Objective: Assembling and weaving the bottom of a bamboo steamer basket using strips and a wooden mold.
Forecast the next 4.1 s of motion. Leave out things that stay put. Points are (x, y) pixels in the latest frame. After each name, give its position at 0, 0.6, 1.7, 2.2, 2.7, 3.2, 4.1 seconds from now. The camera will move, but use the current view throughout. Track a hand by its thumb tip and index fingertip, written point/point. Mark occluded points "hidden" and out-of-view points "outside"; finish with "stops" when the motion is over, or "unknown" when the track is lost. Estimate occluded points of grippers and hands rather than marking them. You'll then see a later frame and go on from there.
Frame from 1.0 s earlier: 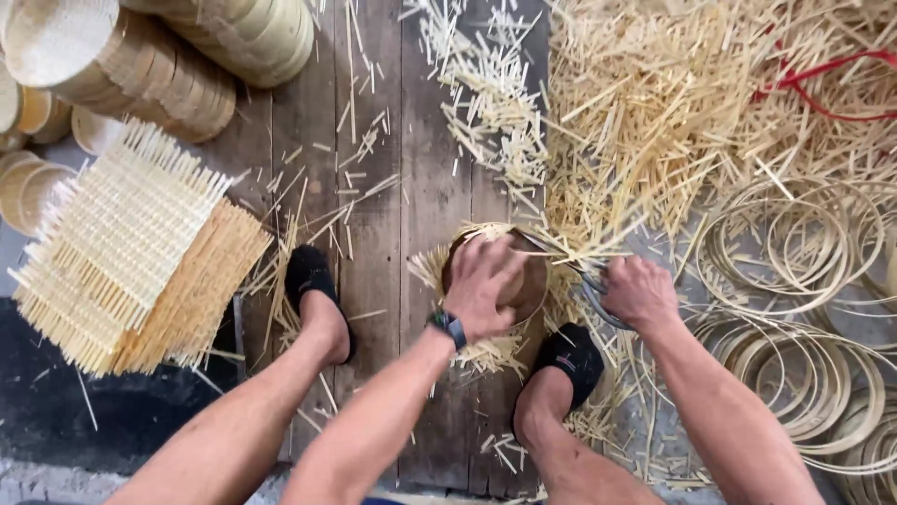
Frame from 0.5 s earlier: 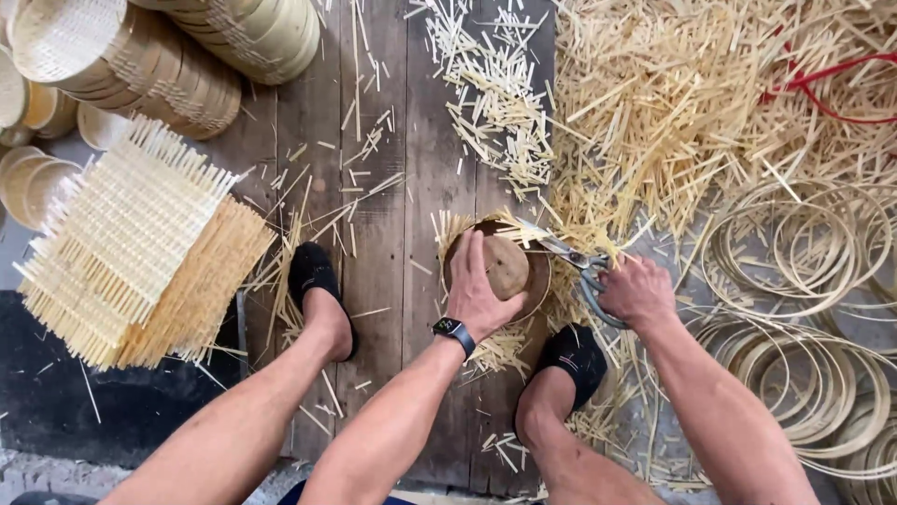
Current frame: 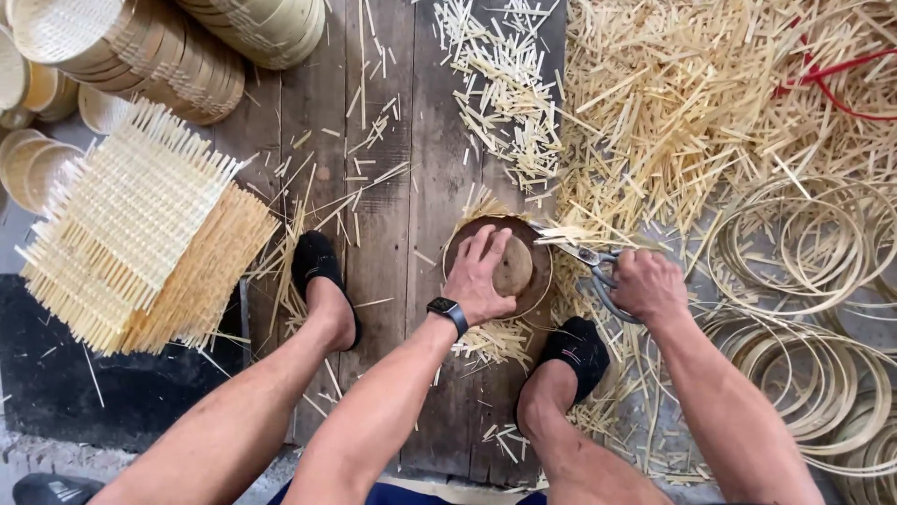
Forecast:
large metal scissors: (593, 261) (581, 256) (591, 257) (630, 228) stops
round wooden mold: (500, 268) (503, 265) (497, 284) (506, 294) (505, 286) (506, 280) (529, 305)
shallow woven bamboo basket: (498, 269) (500, 266) (494, 282) (507, 287) (506, 283) (506, 285) (527, 272)
left hand: (511, 301)/(507, 232) (521, 296)/(503, 229) (491, 325)/(529, 273) (523, 240)/(514, 236) (457, 254)/(451, 250) (454, 275)/(454, 271) (500, 291)/(506, 261)
right hand: (615, 275)/(631, 271) (583, 279)/(614, 256) (603, 281)/(617, 267) (551, 278)/(557, 279) (548, 301)/(552, 304) (549, 298)/(546, 288) (515, 306)/(547, 277)

